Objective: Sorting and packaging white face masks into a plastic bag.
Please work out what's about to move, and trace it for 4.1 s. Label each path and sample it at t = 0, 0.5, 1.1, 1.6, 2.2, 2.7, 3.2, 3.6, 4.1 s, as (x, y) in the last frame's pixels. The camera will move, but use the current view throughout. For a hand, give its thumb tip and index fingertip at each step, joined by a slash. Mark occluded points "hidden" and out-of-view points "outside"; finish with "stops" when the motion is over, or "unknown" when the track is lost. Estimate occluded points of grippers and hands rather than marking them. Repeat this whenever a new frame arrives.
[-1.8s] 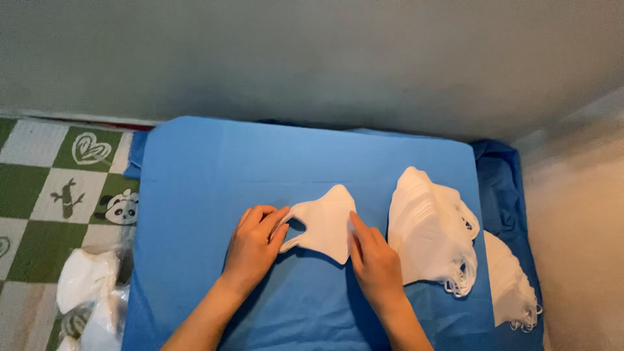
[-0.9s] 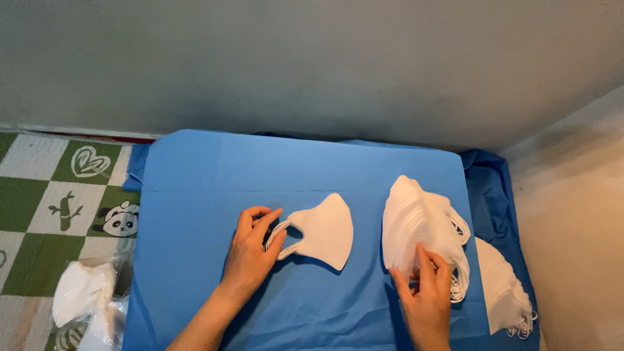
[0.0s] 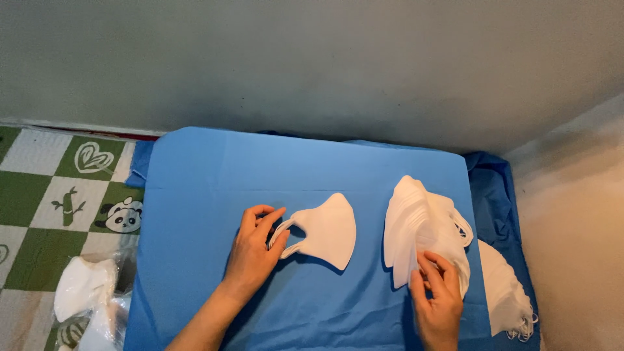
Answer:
white face mask: (432, 246) (395, 267) (327, 228) (327, 229) (331, 228) (331, 228) hidden hidden hidden
white face mask: hidden hidden (423, 251) (423, 251) (422, 250) (437, 266) (333, 225) (326, 226) (328, 228)
left hand: (286, 234)/(282, 211) (303, 253)/(297, 206) (285, 228)/(289, 213) (287, 233)/(290, 216) (296, 236)/(288, 212) (297, 236)/(292, 209) (288, 231)/(288, 210) stops
right hand: (412, 276)/(416, 255) (425, 305)/(427, 279) (352, 243)/(357, 221) (350, 245)/(349, 227) (389, 264)/(430, 239) (440, 296)/(444, 286) (357, 245)/(370, 212) (351, 241)/(358, 218) (352, 243)/(355, 222)

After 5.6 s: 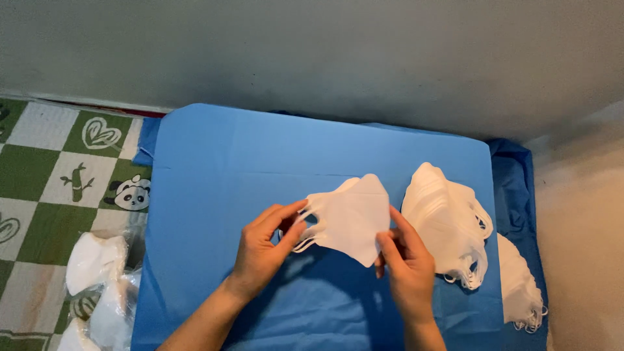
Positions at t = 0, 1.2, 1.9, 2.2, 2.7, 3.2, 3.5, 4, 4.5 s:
white face mask: (444, 241) (444, 241) (447, 241) (441, 261) (355, 214) (344, 216) stops
left hand: (304, 229)/(307, 205) (300, 221)/(294, 197) (302, 222)/(298, 194) (313, 229)/(306, 195) (305, 221)/(307, 197) (299, 221)/(303, 199) (296, 218)/(305, 201) (303, 222)/(299, 196) (304, 222)/(298, 194)
right hand: (380, 238)/(387, 209) (386, 257)/(396, 230) (423, 262)/(435, 240) (451, 294)/(455, 280) (378, 230)/(389, 203) (367, 229)/(370, 209) (366, 230)/(367, 209) (404, 255)/(448, 231) (440, 264)/(444, 254)

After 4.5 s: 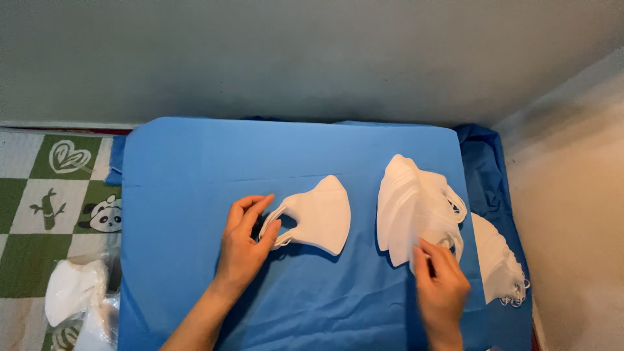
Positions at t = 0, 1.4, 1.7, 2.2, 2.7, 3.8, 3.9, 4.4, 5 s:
white face mask: (423, 230) (315, 217) (316, 217) (318, 215) (318, 215) hidden hidden hidden hidden
white face mask: hidden (413, 234) (413, 234) (410, 231) (422, 233) (313, 217) (312, 217) (314, 217) (319, 216)
right hand: (416, 252)/(418, 241) (338, 226)/(336, 208) (340, 229)/(337, 208) (380, 245)/(419, 220) (410, 255)/(415, 238) (340, 225)/(343, 200) (340, 224)/(342, 201) (340, 229)/(336, 207) (381, 252)/(412, 225)

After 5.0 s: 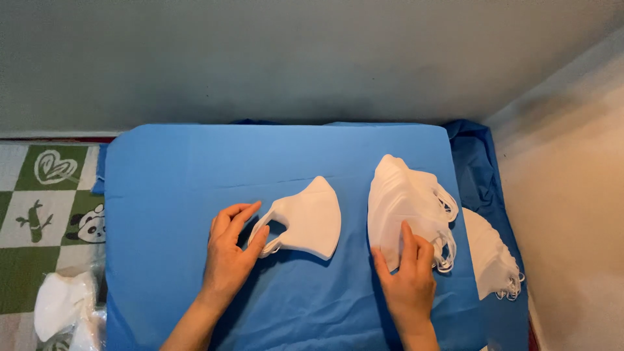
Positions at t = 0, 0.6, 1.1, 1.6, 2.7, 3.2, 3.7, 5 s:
white face mask: (405, 231) (424, 244) (314, 221) (303, 218) (309, 216) (309, 216) (309, 216) hidden
white face mask: hidden hidden (403, 229) (403, 229) (403, 229) (409, 228) (390, 265) (305, 217)
left hand: (266, 232)/(260, 206) (266, 233)/(258, 203) (264, 240)/(265, 210) (257, 228)/(258, 208) (264, 230)/(255, 205) (264, 229)/(255, 203) (274, 253)/(266, 202) (257, 228)/(261, 208)
right hand: (375, 252)/(405, 223) (432, 271)/(434, 255) (344, 237)/(345, 205) (332, 227)/(334, 205) (373, 251)/(381, 227) (384, 253)/(401, 226) (425, 276)/(407, 290) (331, 228)/(327, 205)

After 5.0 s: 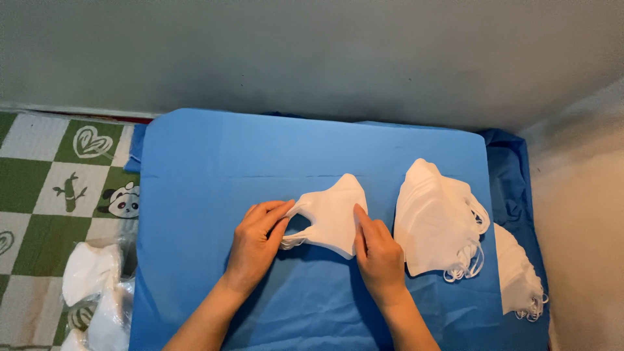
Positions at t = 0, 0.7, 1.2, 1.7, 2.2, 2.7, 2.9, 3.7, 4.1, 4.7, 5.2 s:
white face mask: (433, 239) (432, 234) (449, 251) (344, 217) (336, 216) (332, 217) (332, 216) (340, 215) (340, 215) hidden hidden
white face mask: hidden hidden hidden (430, 228) (430, 228) (430, 228) (430, 228) (432, 224) (444, 225) (341, 220) (333, 214)
left hand: (287, 222)/(293, 203) (290, 225)/(286, 198) (294, 227)/(290, 197) (285, 226)/(286, 202) (287, 220)/(289, 200) (287, 222)/(291, 203) (285, 224)/(292, 203) (295, 226)/(289, 198) (296, 226)/(289, 197) (297, 251)/(295, 203) (288, 221)/(289, 198)
right hand: (359, 230)/(358, 207) (398, 249)/(438, 227) (456, 278)/(462, 269) (372, 233)/(374, 206) (365, 227)/(370, 203) (359, 228)/(360, 206) (358, 228)/(358, 208) (391, 245)/(432, 214) (440, 249)/(441, 235) (373, 239)/(386, 208) (359, 228)/(367, 204)

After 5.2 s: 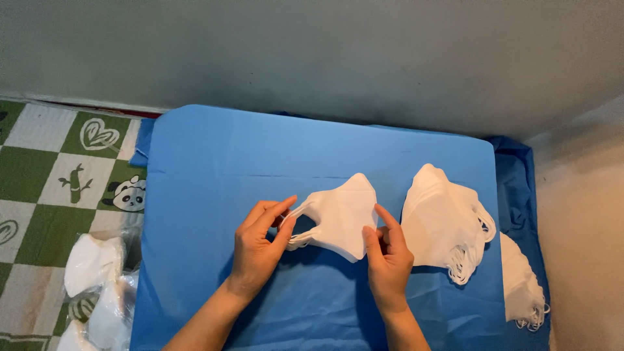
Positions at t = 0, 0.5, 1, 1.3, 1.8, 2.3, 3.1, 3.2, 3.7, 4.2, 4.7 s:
white face mask: (343, 218) (342, 221) (357, 216) (357, 216) (357, 216) (357, 216) (357, 216) hidden hidden hidden hidden
white face mask: (437, 229) (437, 229) (437, 229) (437, 229) (442, 228) (446, 230) (377, 246) (359, 228) (344, 216) (340, 217) (345, 218)
left hand: (295, 223)/(296, 200) (291, 225)/(300, 205) (303, 230)/(297, 200) (302, 230)/(297, 200) (303, 230)/(296, 199) (302, 230)/(296, 200) (290, 259)/(313, 203) (307, 250)/(308, 206) (294, 218)/(297, 203) (294, 222)/(298, 199) (299, 226)/(296, 202)
right hand: (365, 232)/(374, 208) (361, 234)/(363, 214) (397, 239)/(417, 214) (396, 246)/(438, 219) (401, 247)/(433, 221) (403, 251)/(435, 220) (404, 275)/(409, 252) (385, 252)/(396, 220) (365, 233)/(376, 205) (361, 233)/(366, 212) (391, 241)/(440, 214)

